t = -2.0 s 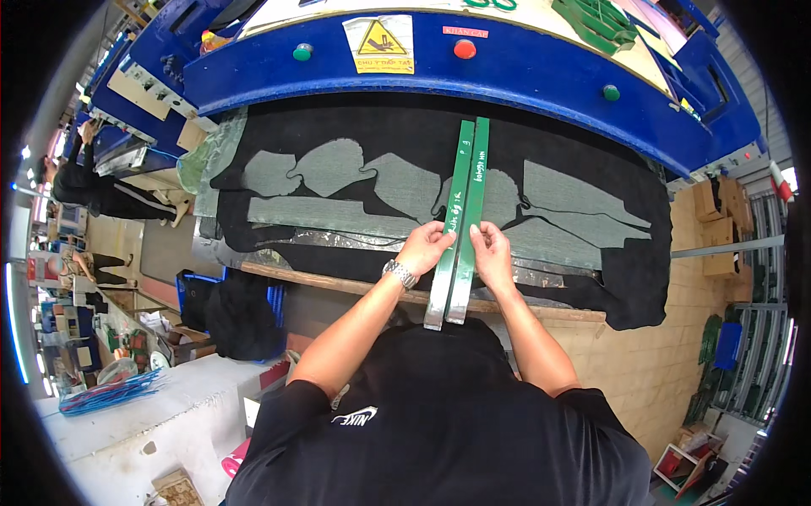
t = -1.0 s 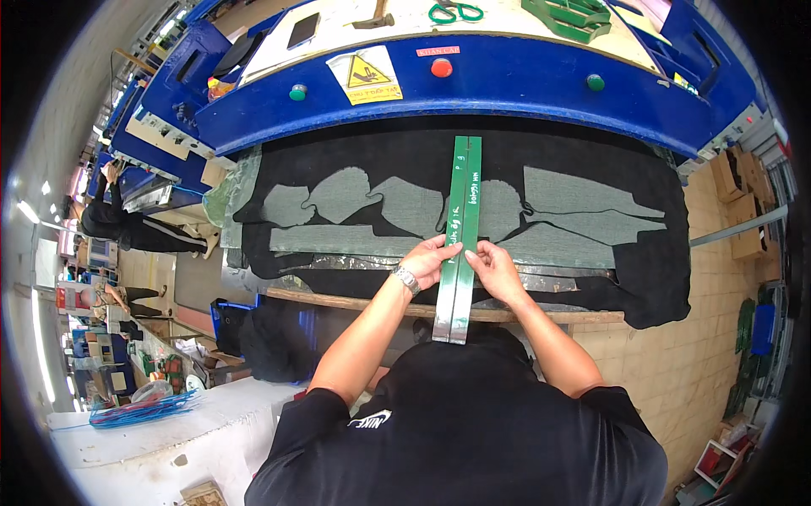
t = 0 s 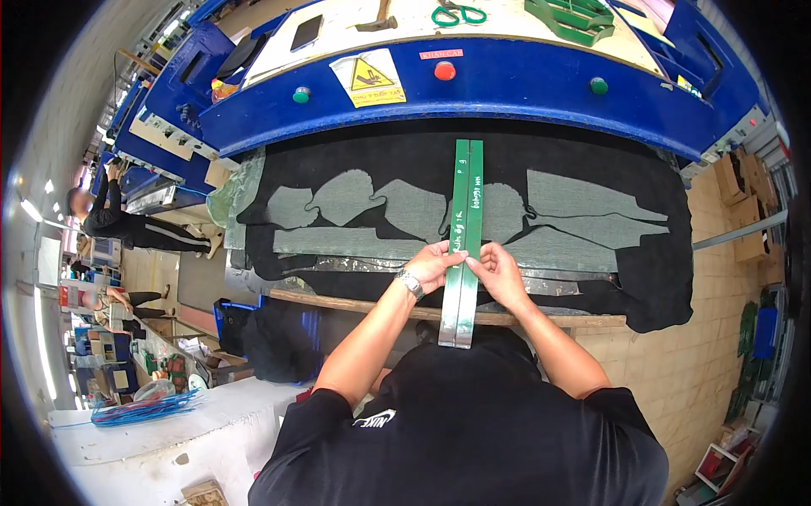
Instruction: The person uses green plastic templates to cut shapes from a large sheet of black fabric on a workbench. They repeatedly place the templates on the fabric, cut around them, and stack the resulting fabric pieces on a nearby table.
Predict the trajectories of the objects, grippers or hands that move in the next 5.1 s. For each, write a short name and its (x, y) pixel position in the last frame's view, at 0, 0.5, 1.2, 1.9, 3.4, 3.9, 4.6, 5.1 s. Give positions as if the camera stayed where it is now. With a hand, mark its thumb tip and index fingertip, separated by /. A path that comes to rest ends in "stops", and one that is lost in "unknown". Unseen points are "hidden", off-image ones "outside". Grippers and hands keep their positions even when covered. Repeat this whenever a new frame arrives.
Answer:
pair of long green cutting dies: (464, 240) (464, 240) (466, 239) (387, 252) (318, 457) (328, 453) (323, 453) hidden
left hand: (464, 253)/(469, 248) (469, 249)/(474, 247) (472, 249)/(477, 247) (397, 267)/(401, 257) (312, 457)/(312, 452) (319, 453)/(323, 447) (326, 452)/(320, 454) (297, 414)/(298, 412)
right hand: (469, 260)/(476, 257) (469, 261)/(477, 249) (492, 262)/(486, 271) (486, 255)/(481, 267) (400, 298)/(369, 277) (399, 308)/(374, 282) (391, 332)/(385, 310) (504, 195)/(510, 196)

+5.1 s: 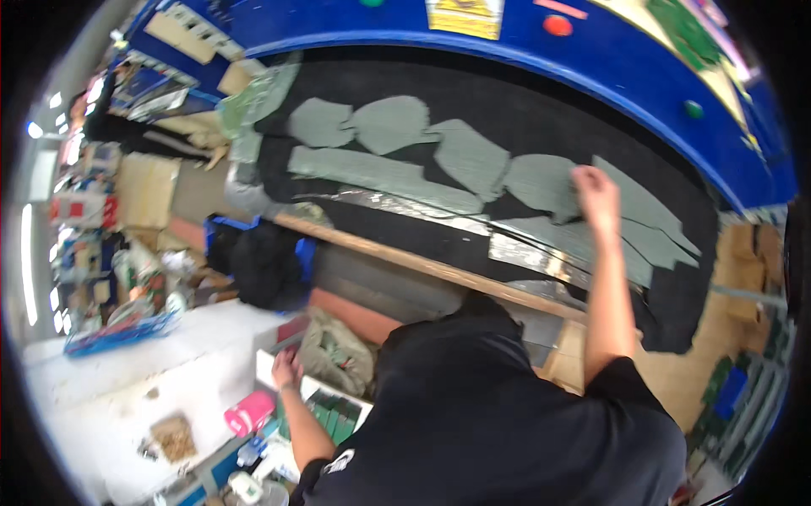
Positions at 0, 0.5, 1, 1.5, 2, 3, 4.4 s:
large black fabric sheet: (488, 114) (482, 110) (462, 98) (408, 123) (460, 146) (587, 187) (522, 167)
left hand: (282, 351)/(282, 349) (251, 162)/(247, 161) (280, 136)/(268, 136) (258, 182)/(246, 183) (253, 191)/(242, 195) (453, 227)/(443, 213) (477, 260)/(464, 255)
right hand: (572, 171)/(574, 173) (590, 162)/(598, 177) (608, 181)/(613, 199) (599, 230)/(604, 250) (587, 246)/(593, 264) (663, 361)/(663, 367) (708, 261)/(714, 268)

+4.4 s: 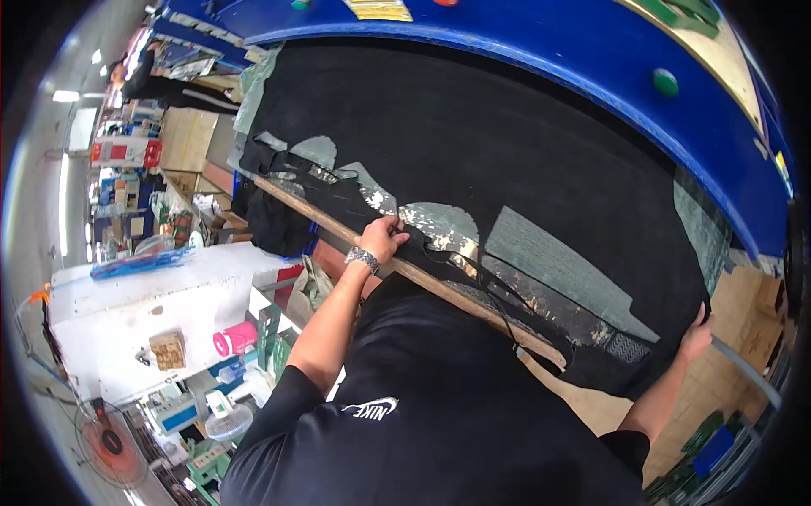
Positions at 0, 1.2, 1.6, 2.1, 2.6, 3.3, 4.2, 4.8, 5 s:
large black fabric sheet: (463, 152) (254, 176) stops
left hand: (407, 237)/(397, 231) (330, 312)/(333, 311) (348, 343)/(352, 343) (297, 348)/(299, 347) (285, 352)/(286, 351) (216, 301)/(223, 293) (221, 317)/(221, 310) (219, 312)/(219, 307) (224, 310)/(225, 307)
right hand: (701, 304)/(708, 315) (194, 257)/(216, 253) (207, 243)/(231, 242) (199, 252)/(225, 252) (178, 269)/(205, 271) (182, 280)/(207, 303) (243, 339)/(241, 317) (234, 347)/(232, 329) (212, 334)/(224, 327)

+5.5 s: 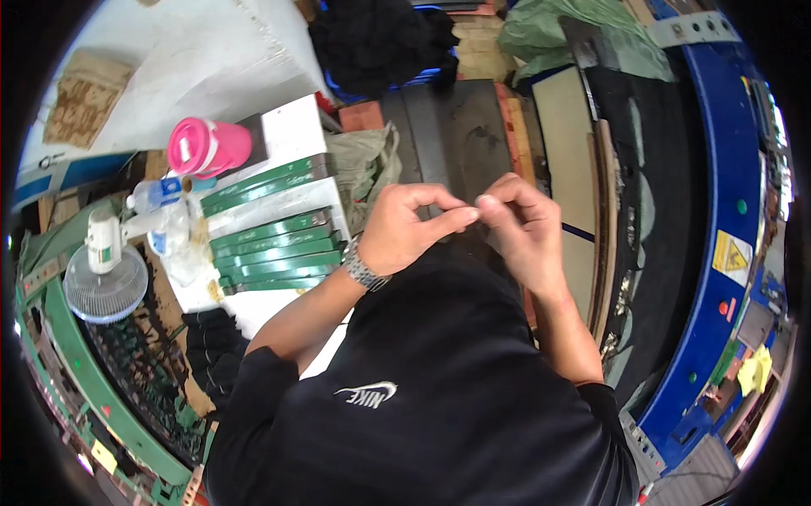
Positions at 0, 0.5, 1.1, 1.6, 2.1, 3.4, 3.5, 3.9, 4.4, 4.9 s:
green ladder-shaped cutting die: (270, 229) (270, 229) (276, 226) (269, 224) (327, 198) (619, 285) (636, 297) (633, 294) (640, 368) (616, 372)
green ladder-shaped cutting die: (272, 243) (272, 243) (278, 242) (272, 239) (326, 219) (612, 289) (614, 288) (620, 289) stops
left hand: (466, 217)/(458, 221) (288, 237)/(284, 215) (272, 254)/(270, 231) (265, 251)/(259, 226) (299, 230)/(298, 212) (609, 282)/(609, 269) (610, 286)/(611, 272) (628, 265)/(631, 259) (664, 281)/(678, 273) (627, 312)/(643, 303)
right hand: (483, 201)/(484, 209) (536, 220)/(535, 243) (543, 291)/(539, 302) (518, 300)/(519, 304) (517, 279)/(517, 283) (626, 343)/(627, 342) (640, 327)/(643, 325) (630, 306)/(622, 307) (622, 391)/(622, 399) (597, 398)/(607, 400)

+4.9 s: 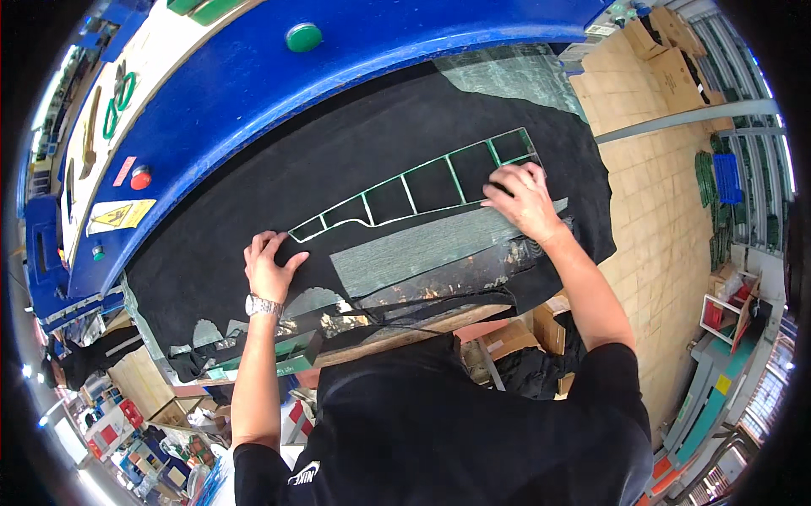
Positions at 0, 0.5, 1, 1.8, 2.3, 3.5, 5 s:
green ladder-shaped cutting die: (269, 358) (269, 358) (269, 358) (269, 358) (269, 358) (260, 363) (357, 128)
left hand: (302, 260)/(281, 232) (304, 256)/(288, 241) (304, 259)/(288, 247) (305, 260)/(291, 250) (304, 262)/(290, 254) (293, 365)/(289, 359) (277, 202)/(275, 200)
right hand: (492, 205)/(494, 184) (515, 198)/(536, 151) (517, 201)/(537, 156) (517, 199)/(537, 153) (517, 198)/(536, 154) (534, 181)/(548, 149) (411, 146)/(371, 89)

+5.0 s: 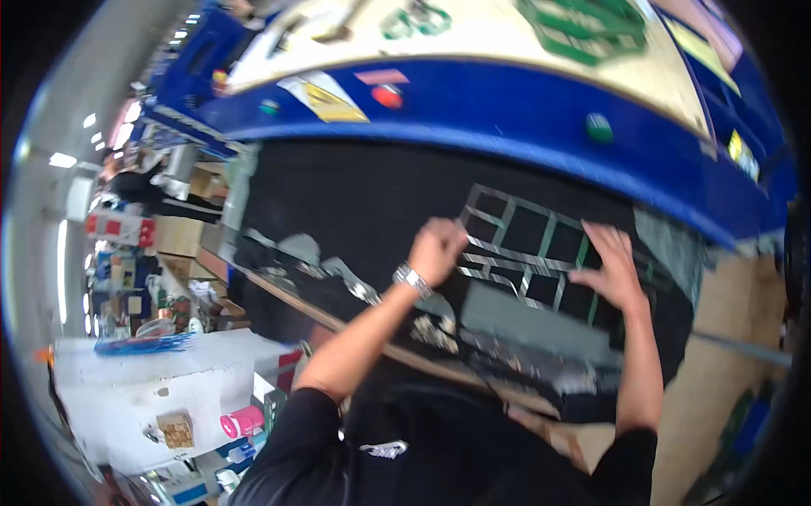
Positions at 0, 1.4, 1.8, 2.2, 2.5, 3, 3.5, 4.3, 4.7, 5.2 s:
large black fabric sheet: (405, 215) (405, 215) (405, 215) (423, 249) (430, 258) (433, 291) (445, 293) (430, 268) (414, 257) (414, 257)
sliding press table with wooden edge: (387, 310) (387, 310) (387, 310) (421, 309) (425, 292) (431, 299) (440, 305) (412, 296) (408, 334) (408, 334)
left hand: (464, 237)/(461, 232) (452, 242)/(449, 233) (442, 244)/(444, 236) (408, 347)/(406, 329) (415, 345)/(413, 328) (422, 330)/(420, 314) (426, 324)/(425, 307) (424, 341)/(418, 317) (428, 308)/(424, 276) (452, 295)/(446, 275)
right hand: (579, 281)/(587, 225) (656, 278)/(661, 272) (667, 281)/(668, 274) (653, 295)/(657, 290) (587, 273)/(592, 269) (570, 313)/(572, 309) (503, 374)/(522, 372) (499, 380)/(517, 375) (526, 347)/(545, 333) (537, 336)/(551, 340)

